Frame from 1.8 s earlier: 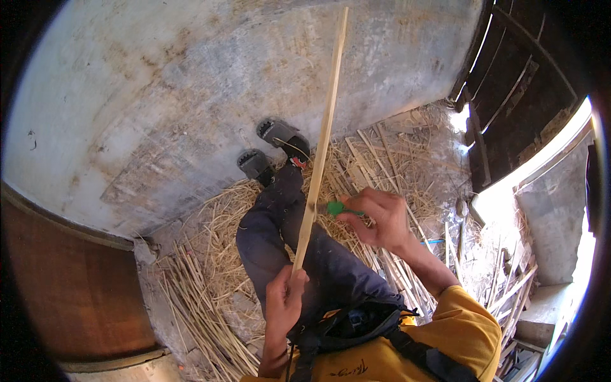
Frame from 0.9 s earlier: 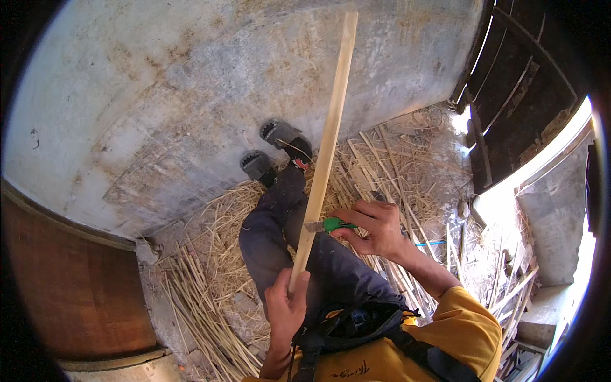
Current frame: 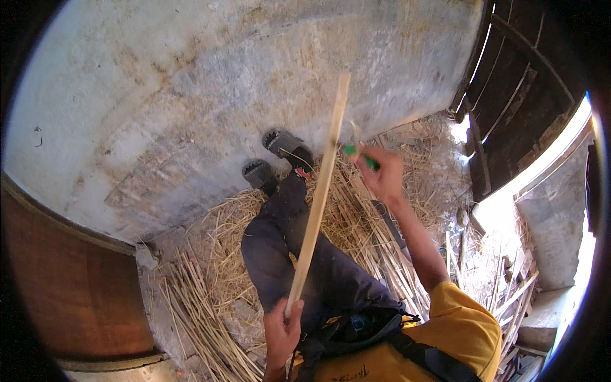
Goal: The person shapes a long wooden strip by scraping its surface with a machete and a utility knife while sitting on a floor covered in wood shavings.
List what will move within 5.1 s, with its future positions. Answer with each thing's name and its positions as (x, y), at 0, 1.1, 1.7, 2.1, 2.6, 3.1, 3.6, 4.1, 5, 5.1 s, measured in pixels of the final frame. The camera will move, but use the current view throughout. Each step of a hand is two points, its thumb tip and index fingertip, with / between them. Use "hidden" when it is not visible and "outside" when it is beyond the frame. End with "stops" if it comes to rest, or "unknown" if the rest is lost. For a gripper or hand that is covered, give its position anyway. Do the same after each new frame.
long wooden strip: (320, 199) (332, 199) (320, 194) (315, 188) (316, 188) (321, 211) (312, 224) (314, 216) (312, 204) (312, 205)
green utility knife: (354, 154) (372, 165) (347, 215) (332, 236) (331, 235) (355, 184) (368, 174) (330, 236) (328, 255) (329, 255)
left hand: (301, 303)/(298, 308) (291, 283)/(272, 268) (306, 265)/(313, 276) (315, 263)/(315, 266) (316, 261)/(310, 260) (318, 282)/(310, 283) (310, 290)/(310, 300) (313, 286)/(311, 288) (313, 268)/(316, 269) (314, 268)/(316, 268)
right hand: (356, 155)/(360, 146) (347, 169)/(342, 167) (346, 222)/(346, 208) (333, 248)/(332, 227) (334, 245)/(332, 224) (353, 193)/(357, 176) (365, 177)/(364, 169) (334, 244)/(337, 227) (328, 265)/(332, 248) (328, 264)/(333, 247)

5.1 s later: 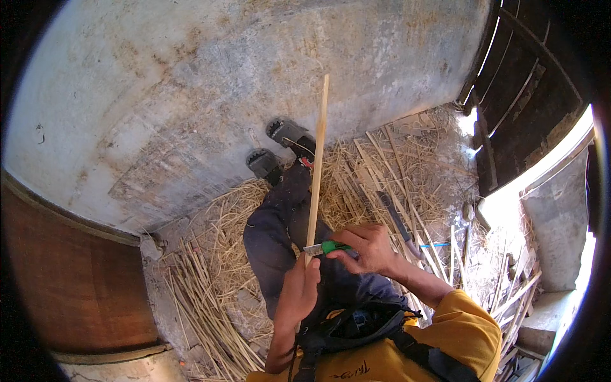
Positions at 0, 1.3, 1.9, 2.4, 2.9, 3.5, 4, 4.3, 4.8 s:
long wooden strip: (314, 196) (300, 210) (293, 205) (286, 217) (306, 215) (308, 214) (293, 213) (293, 215) (311, 211)
green utility knife: (330, 247) (325, 170) (352, 168) (379, 261) stops
machete: (398, 223) hidden hidden (395, 220) (399, 221) (398, 221) (375, 216) (331, 218) (273, 248)
left hand: (314, 261)/(318, 261) (301, 271)/(304, 277) (296, 265)/(299, 275) (291, 258)/(295, 276) (304, 259)/(305, 272) (303, 256)/(313, 272) (292, 250)/(297, 266) (295, 252)/(299, 263) (309, 259)/(303, 263)
right hand: (329, 257)/(334, 240) (321, 180)/(323, 173) (348, 176)/(351, 169) (398, 249)/(402, 241) (404, 251)/(412, 240) (401, 241)/(403, 246) (401, 241)/(409, 239) (379, 243)/(388, 229) (344, 236)/(343, 224)

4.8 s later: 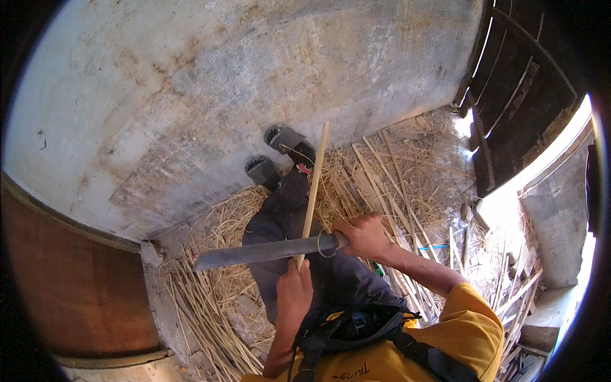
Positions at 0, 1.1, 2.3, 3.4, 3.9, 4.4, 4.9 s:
long wooden strip: (309, 215) (289, 231) (330, 235) (309, 198) (308, 174) (264, 162) (264, 158)
machete: (272, 251) (423, 117) (379, 164) (414, 133) (269, 230) (241, 219) (242, 163)
left hand: (308, 262)/(302, 266) (284, 283)/(288, 292) (313, 276)/(297, 260) (277, 300)/(276, 304) (292, 272)/(296, 291) (274, 250)/(284, 267) (276, 249)/(284, 261)
right hand: (342, 239)/(341, 227) (412, 160)/(413, 166) (347, 193)/(348, 195) (401, 167)/(388, 180) (334, 244)/(344, 223) (300, 225)/(309, 205) (294, 180)/(308, 167)

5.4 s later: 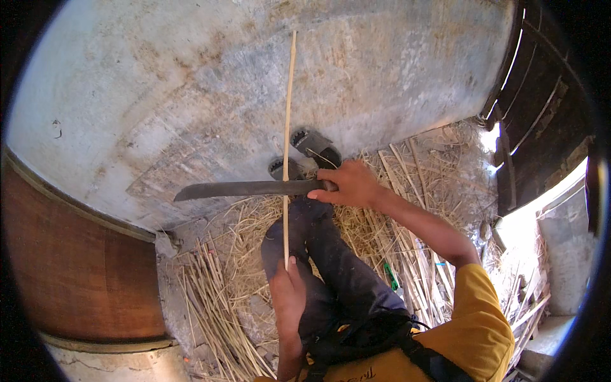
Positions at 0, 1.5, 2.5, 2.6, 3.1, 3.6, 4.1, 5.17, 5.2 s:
machete: (258, 188) (251, 219) (241, 215) (234, 186) (248, 133) (230, 183) (236, 164) (238, 214) (237, 206)
right hand: (313, 201)/(329, 185) (318, 217)/(328, 203) (311, 205)/(309, 195) (309, 200)/(308, 191) (311, 172)/(312, 165) (301, 197)/(300, 186) (309, 185)/(308, 178) (308, 196)/(308, 190) (307, 193)/(307, 186)

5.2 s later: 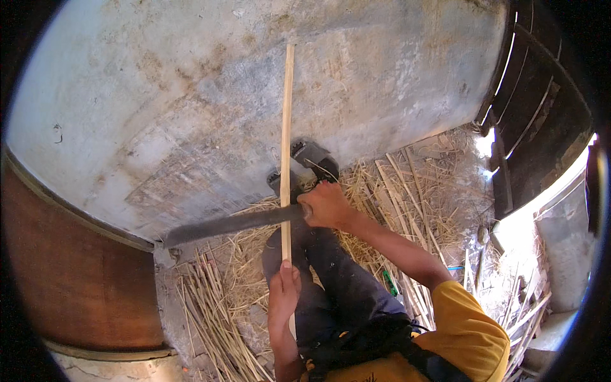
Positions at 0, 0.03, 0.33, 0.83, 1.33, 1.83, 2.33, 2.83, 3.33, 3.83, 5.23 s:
long wooden strip: (285, 181) (285, 182) (289, 184) (287, 186) (285, 187) (290, 185) (290, 186) (288, 185) (282, 189) (301, 183) (373, 190)
machete: (239, 223) (238, 214) (246, 144) (236, 203) (240, 231) (244, 213) (243, 161) (244, 145) (243, 123) (247, 236) (438, 132)
left hand: (284, 262)/(295, 281) (284, 262)/(295, 281) (285, 260)/(297, 280) (283, 258)/(293, 280) (286, 259)/(297, 280) (287, 259)/(297, 282) (286, 258)/(296, 280) (281, 257)/(291, 281) (278, 260)/(286, 284) (295, 294)/(293, 314) (301, 309)/(306, 322)
right hand: (308, 205)/(307, 199) (307, 201)/(306, 195) (307, 178)/(309, 174) (306, 215)/(303, 205) (309, 217)/(308, 208) (309, 211)/(311, 204) (306, 191)/(306, 182) (302, 172)/(304, 165) (300, 154)/(301, 146) (321, 211)/(314, 193) (367, 206)/(358, 203)

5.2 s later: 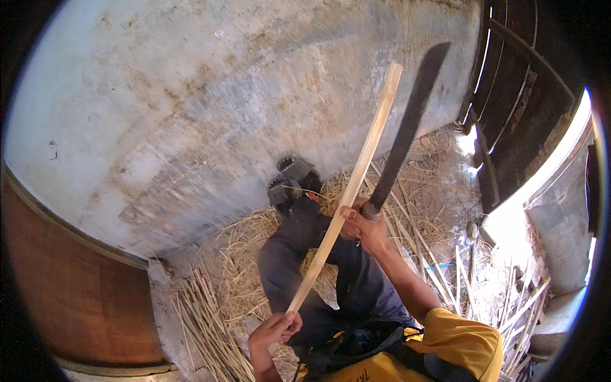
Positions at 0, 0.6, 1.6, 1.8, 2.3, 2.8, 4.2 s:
long wooden strip: (349, 194) (348, 190) (321, 186) (323, 183) (324, 179) (317, 183) (324, 207)
machete: (407, 132) (389, 126) (268, 252) (264, 259) (261, 252) (277, 212) (324, 150)
left hand: (292, 312)/(297, 326) (312, 286)/(315, 286) (301, 277)/(303, 279) (306, 278)/(304, 277) (308, 280)/(309, 284) (306, 282)/(309, 285) (303, 301)/(306, 308)
right hand: (343, 208)/(335, 206) (345, 208)/(345, 213) (332, 265)/(345, 243) (331, 269)/(343, 245) (331, 256)/(345, 237) (334, 236)/(348, 219) (356, 198)/(365, 190)

